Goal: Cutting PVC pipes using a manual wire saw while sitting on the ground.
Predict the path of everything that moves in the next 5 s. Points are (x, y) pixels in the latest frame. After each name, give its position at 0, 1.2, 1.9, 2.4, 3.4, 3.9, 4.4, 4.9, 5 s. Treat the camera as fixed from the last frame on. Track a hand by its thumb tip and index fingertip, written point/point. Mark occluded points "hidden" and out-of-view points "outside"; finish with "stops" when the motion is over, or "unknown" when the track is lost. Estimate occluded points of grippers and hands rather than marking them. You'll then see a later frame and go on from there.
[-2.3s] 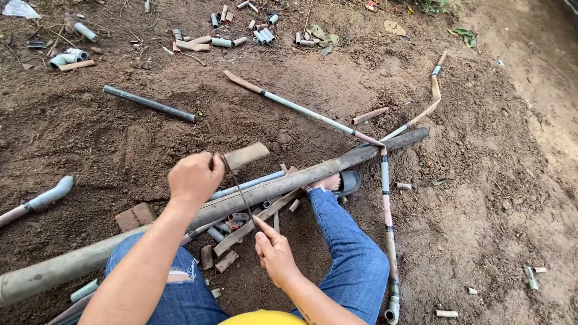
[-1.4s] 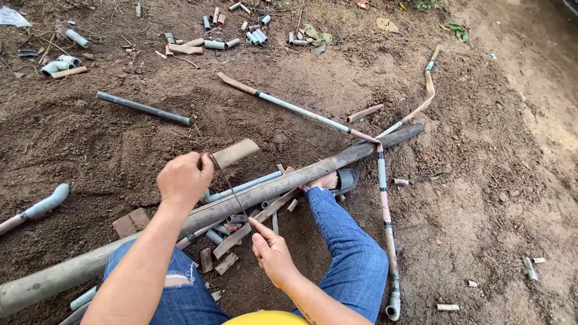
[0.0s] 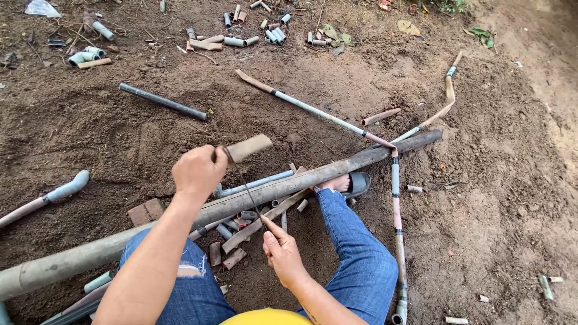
short flattened beige PVC pipe: (242, 150) (253, 162) (242, 156) (240, 154) (241, 158) (239, 158) (259, 171) (248, 162) (255, 172)
hacksaw blade with black grip: (249, 193) (256, 190) (261, 186) (257, 177) (246, 183) (243, 183) (250, 178) (254, 200) (252, 200)
left hand: (218, 146)/(211, 164) (237, 172)/(231, 168) (227, 172)/(223, 167) (229, 173)/(230, 165) (225, 171)/(221, 176) (225, 169)/(219, 175) (242, 183)/(236, 183) (232, 175)/(226, 178) (237, 183)/(229, 187)
right hand: (265, 234)/(262, 216) (270, 232)/(267, 214) (276, 230)/(272, 213) (281, 234)/(275, 219) (275, 237)/(269, 222) (275, 238)/(269, 222) (278, 238)/(275, 221) (277, 242)/(272, 225) (273, 239)/(268, 222)

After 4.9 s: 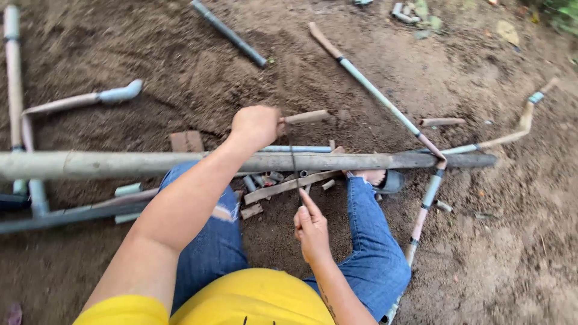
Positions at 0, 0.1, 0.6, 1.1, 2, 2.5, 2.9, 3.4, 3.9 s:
short flattened beige PVC pipe: (299, 118) (302, 130) (288, 111) (297, 123) (289, 108) (295, 110) (296, 108) (291, 108) (287, 104)
hacksaw blade with black grip: (293, 158) (292, 158) (284, 156) (286, 152) (293, 153) (295, 139) (290, 143) (286, 142) (285, 140)
left hand: (280, 126)/(271, 128) (282, 136)/(272, 137) (274, 114)/(257, 122) (279, 125)/(264, 133) (279, 118)/(264, 124) (276, 119)/(275, 115) (277, 120)/(274, 117) (271, 121)/(266, 124) (271, 116)/(265, 120)
right hand: (303, 207)/(303, 189) (301, 203)/(300, 185) (293, 203)/(293, 182) (293, 200)/(293, 181) (298, 200)/(297, 181) (304, 201)/(299, 187) stops

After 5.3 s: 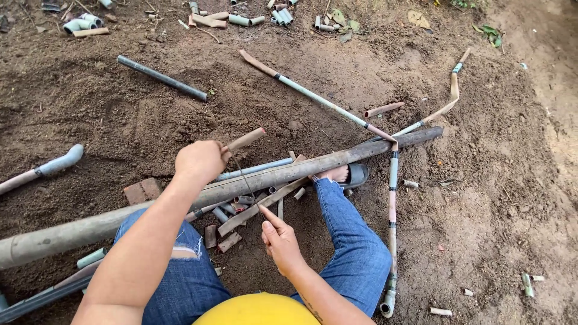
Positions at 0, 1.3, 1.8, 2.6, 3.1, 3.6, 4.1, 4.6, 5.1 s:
short flattened beige PVC pipe: (238, 143) (237, 140) (244, 149) (242, 146) (246, 151) (251, 151) (255, 161) (245, 148) (250, 151)
hacksaw blade with black grip: (247, 183) (247, 181) (245, 179) (247, 179) (249, 182) (249, 177) (252, 182) (248, 169) (253, 175)
left hand: (226, 151)/(217, 161) (227, 149)/(214, 162) (232, 157)/(219, 168) (232, 153)/(217, 165) (237, 158)/(221, 170) (241, 157)/(226, 169) (243, 166)/(227, 178) (232, 156)/(220, 163) (238, 164)/(226, 167)

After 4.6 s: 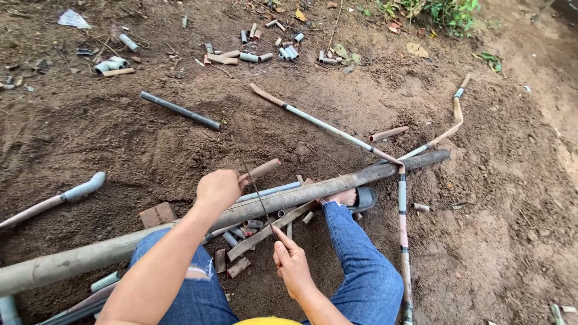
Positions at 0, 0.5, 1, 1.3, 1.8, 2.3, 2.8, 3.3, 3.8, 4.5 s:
short flattened beige PVC pipe: (255, 173) (260, 177) (251, 177) (247, 179) (247, 181) (244, 190) (235, 188) (245, 181) (219, 124) (230, 108)
hacksaw blade with black grip: (257, 193) (263, 199) (256, 198) (254, 201) (251, 195) (269, 188) (278, 181) (286, 185) (263, 167) (295, 119)
left hand: (243, 181)/(232, 188) (248, 189)/(237, 192) (236, 189)/(227, 192) (234, 194)/(223, 195) (236, 197)/(225, 199) (236, 205)/(223, 202) (229, 206)/(214, 200) (236, 194)/(227, 195) (209, 145)/(203, 149) (232, 130)/(236, 135)
right hand: (276, 244)/(273, 227) (278, 247)/(276, 230) (279, 252)/(272, 243) (280, 249)/(266, 247) (273, 245)/(263, 243) (279, 240)/(273, 236) (300, 239)/(293, 231) (301, 245)/(293, 237) (285, 245)/(275, 232) (308, 210)/(299, 198)

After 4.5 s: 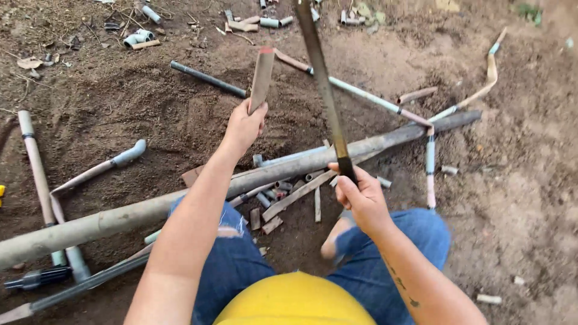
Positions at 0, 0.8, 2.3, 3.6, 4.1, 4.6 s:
short flattened beige PVC pipe: (260, 84) (213, 101) (244, 132) (255, 129) (264, 136) (253, 129)
hacksaw blade with black grip: (326, 90) (285, 150) (310, 144) (249, 132) (249, 127) (249, 135)
left hand: (263, 105)/(266, 111) (231, 118)/(227, 122) (248, 147)/(239, 153) (250, 146)/(242, 151) (253, 149)/(246, 152) (243, 144)/(236, 146)
right hand: (341, 177)/(331, 167) (292, 166)/(289, 169) (313, 164)/(305, 170) (288, 180)/(275, 160) (290, 184)/(278, 161) (281, 190)/(275, 164)

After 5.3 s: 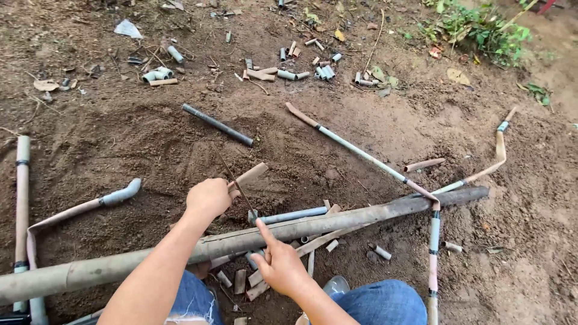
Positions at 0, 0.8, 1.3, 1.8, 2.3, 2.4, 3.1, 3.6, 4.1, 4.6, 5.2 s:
short flattened beige PVC pipe: (244, 180) (261, 200) (248, 188) (260, 197) (258, 191) (254, 189) (258, 196) (263, 201) (256, 189) (259, 194) (260, 198)
hacksaw blade with black grip: (238, 187) (249, 188) (245, 196) (252, 194) (251, 195) (247, 194) (249, 191) (247, 183) (244, 185) (245, 185) (249, 191)
left hand: (234, 195)/(220, 200) (250, 213)/(241, 215) (237, 199)/(222, 207) (247, 207)/(236, 211) (246, 202)/(232, 210) (239, 202)/(230, 206) (243, 209)/(230, 213) (247, 213)/(238, 215) (242, 202)/(232, 207) (247, 206)/(236, 210) (248, 213)/(237, 215)

